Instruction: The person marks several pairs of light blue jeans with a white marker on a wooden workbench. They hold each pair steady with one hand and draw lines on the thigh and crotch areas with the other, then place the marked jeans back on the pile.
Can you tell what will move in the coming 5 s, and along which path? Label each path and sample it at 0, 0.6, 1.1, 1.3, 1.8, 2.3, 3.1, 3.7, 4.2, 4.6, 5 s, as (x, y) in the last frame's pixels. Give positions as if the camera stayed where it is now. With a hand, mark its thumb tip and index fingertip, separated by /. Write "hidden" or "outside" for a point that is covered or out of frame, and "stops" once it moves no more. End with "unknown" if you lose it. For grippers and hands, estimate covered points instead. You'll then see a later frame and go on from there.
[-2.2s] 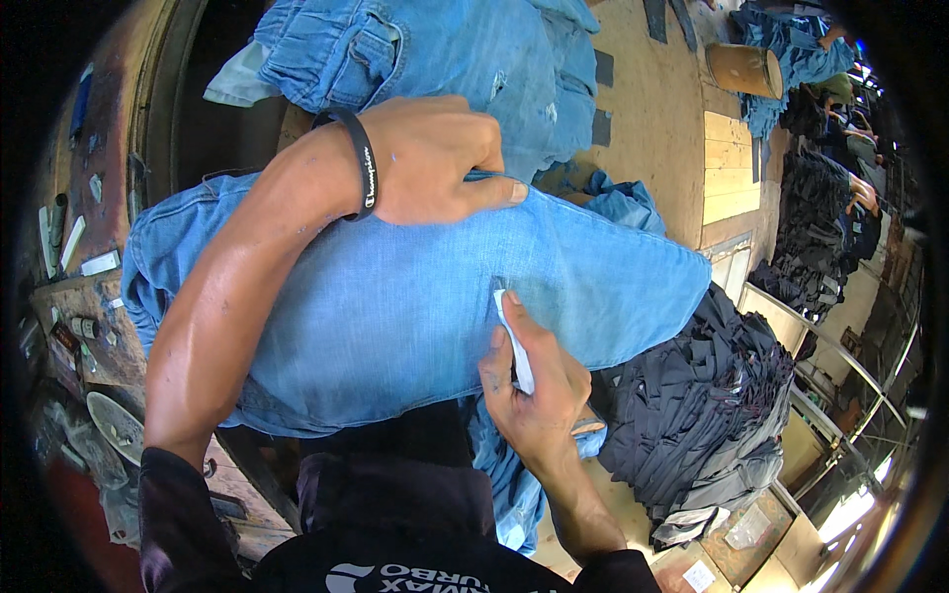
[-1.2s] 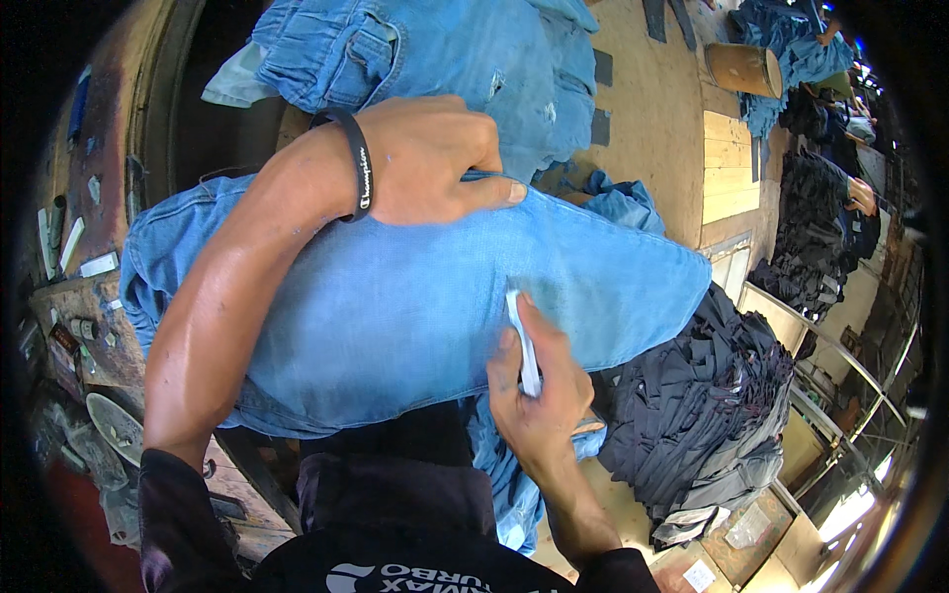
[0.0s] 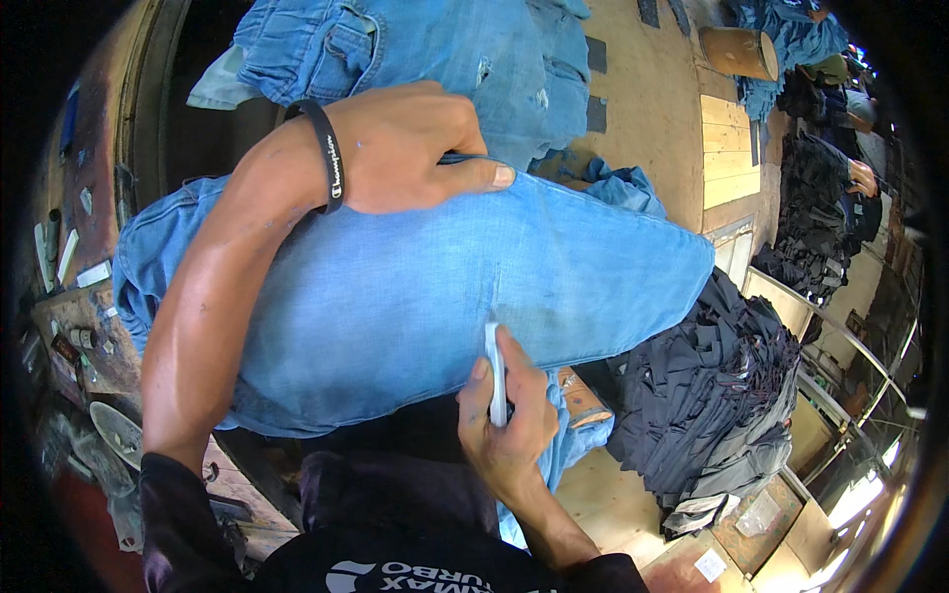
light blue jeans: (420, 296) (422, 296) (447, 280) (441, 267) (441, 255) (488, 256) (491, 247) (503, 245) stops
white marker: (495, 374) (500, 375) (595, 302) (581, 295) (568, 286) (570, 288) (569, 314) (553, 321) (569, 334) (563, 313) (567, 313)
left hand: (512, 181)/(418, 176) (511, 181)/(427, 179) (278, 145)/(248, 126) (160, 303)/(126, 300) (230, 237)/(245, 254) (323, 362)/(331, 315) (424, 312)/(436, 309) (501, 311)/(477, 266) (473, 339)/(470, 304) (472, 328)/(471, 297) (480, 309)/(470, 277)
right hand: (472, 363)/(496, 330) (474, 367)/(498, 334) (580, 305)/(582, 289) (572, 298)/(573, 281) (563, 293)/(558, 273) (561, 298)/(558, 273) (543, 296)/(543, 332) (534, 304)/(523, 334) (536, 320)/(528, 325) (517, 325)/(509, 325) (516, 325)/(504, 336)

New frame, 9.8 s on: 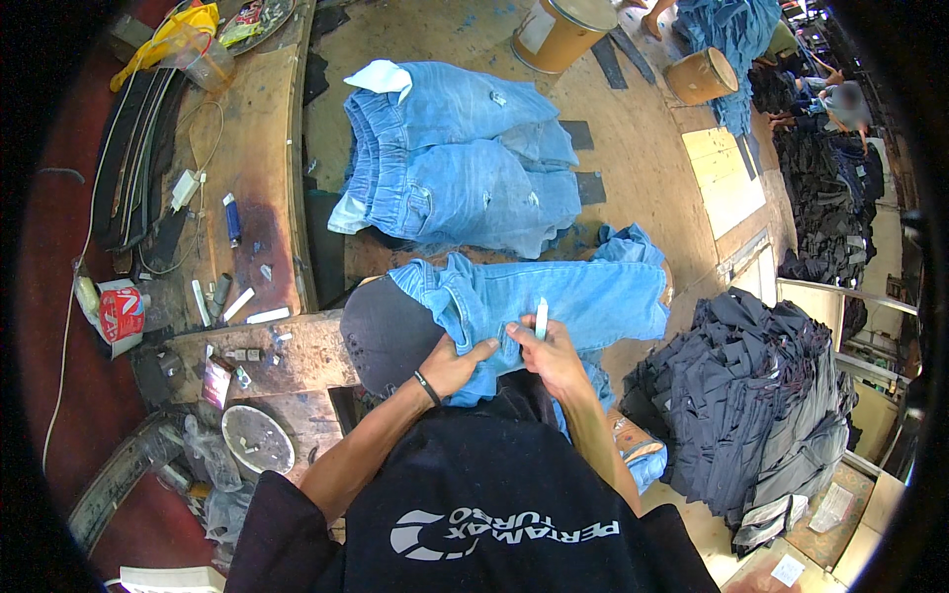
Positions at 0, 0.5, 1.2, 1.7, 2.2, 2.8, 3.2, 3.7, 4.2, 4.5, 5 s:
white marker: (541, 319) (542, 337) (542, 338) (548, 348) (531, 353) (544, 330) (552, 316) (534, 329) (555, 343) (537, 354) (558, 326)
left hand: (495, 341)/(493, 326) (495, 338)/(495, 327) (501, 339)/(497, 323) (464, 329)/(486, 333) (457, 322)/(487, 325) stops
right hand: (509, 327)/(515, 330) (509, 350)/(520, 357) (512, 348)/(525, 352) (543, 357)/(546, 348) (531, 349)/(537, 343) (535, 330)/(543, 328) (531, 325)/(541, 323) (534, 323)/(543, 325) (536, 350)/(546, 348) (535, 351)/(545, 348) (538, 333)/(549, 332)

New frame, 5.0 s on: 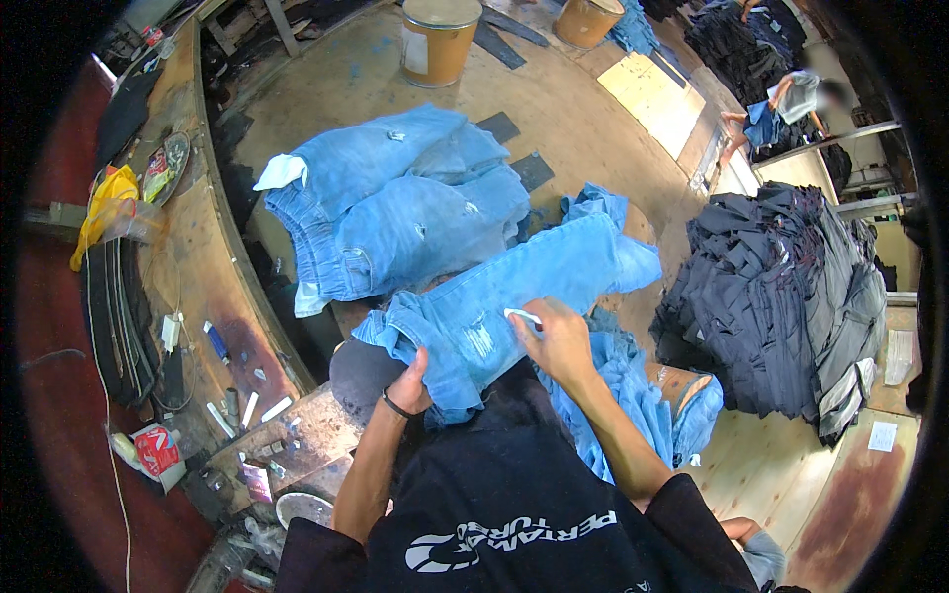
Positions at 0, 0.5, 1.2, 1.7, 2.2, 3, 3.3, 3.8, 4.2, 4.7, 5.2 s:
white marker: (522, 316) (510, 316) (510, 331) (518, 324) (517, 347) (517, 314) (512, 304) (502, 316) (503, 296) (514, 297) (480, 329)
left hand: (416, 346)/(454, 334) (417, 347)/(455, 336) (416, 347)/(457, 334) (413, 348)/(450, 333) (411, 348)/(446, 335) (409, 345)/(448, 332) (414, 346)/(450, 336) (417, 352)/(437, 346) (451, 340)/(433, 315) (463, 311)/(454, 311) (455, 311)/(446, 311)
right hand: (505, 331)/(516, 325) (498, 321)/(509, 316) (498, 339)/(510, 335) (509, 329)/(517, 325) (513, 343)/(521, 339) (502, 324)/(511, 320) (504, 313)/(509, 306) (485, 321)/(488, 317) (487, 314)/(493, 313) (506, 304)/(510, 306) (471, 335)/(479, 348)

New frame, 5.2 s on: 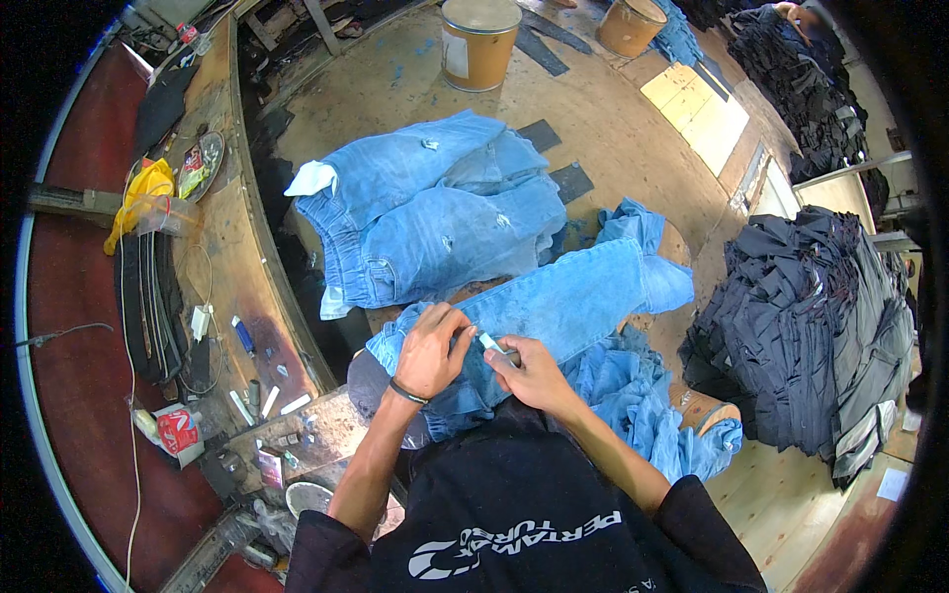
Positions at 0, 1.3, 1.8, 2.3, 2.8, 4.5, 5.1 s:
light blue jeans: (519, 317) (587, 280) (562, 277) (506, 330) (465, 357) (452, 359) (453, 358)
white marker: (495, 348) (765, 190) (630, 218) (545, 340) (545, 329) (462, 412) (454, 390)
left hand: (471, 330)/(462, 330) (504, 357)/(511, 351) (464, 315)/(480, 316) (409, 388)/(413, 401) (322, 372)/(304, 365) (445, 270)/(437, 289) (443, 268)/(435, 286)
right hand: (486, 354)/(493, 367) (752, 175)/(741, 182) (612, 214)/(625, 213) (546, 330)/(554, 315) (527, 335)/(536, 321) (458, 412)/(450, 392) (452, 393)/(444, 373)

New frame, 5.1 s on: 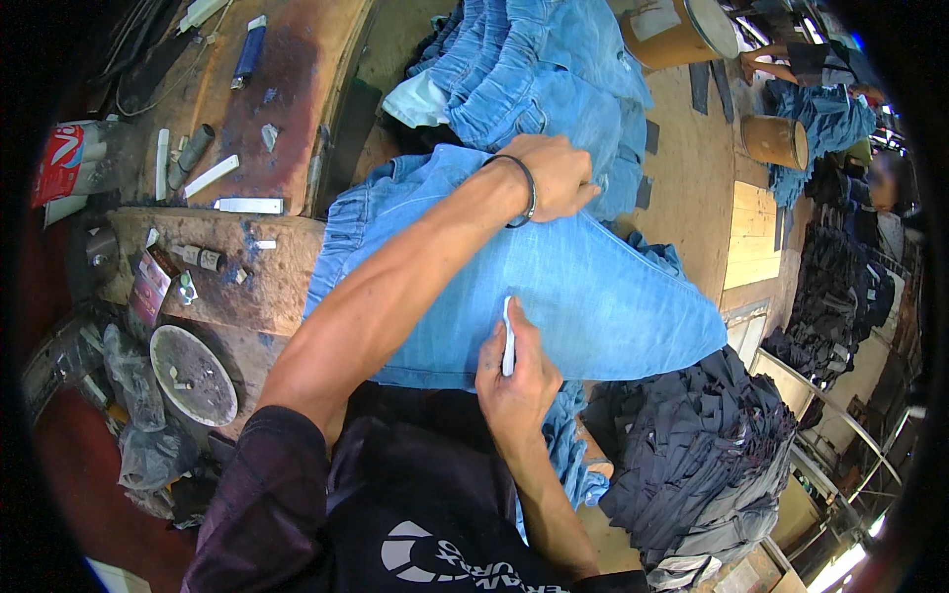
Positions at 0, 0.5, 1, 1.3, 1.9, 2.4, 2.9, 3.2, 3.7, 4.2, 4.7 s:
white marker: (509, 337) (512, 334) (513, 337) (519, 341) (515, 344) (511, 369) (515, 373) (517, 350) (518, 374) (520, 353) (527, 350)
right hand: (497, 335)/(513, 306) (500, 329)/(517, 302) (501, 333)/(518, 306) (508, 334)/(529, 305) (503, 343)/(517, 316) (502, 356)/(518, 331) (507, 358)/(524, 333) (505, 352)/(520, 325) (506, 357)/(525, 330) (509, 341)/(518, 313) (514, 338)/(524, 311)

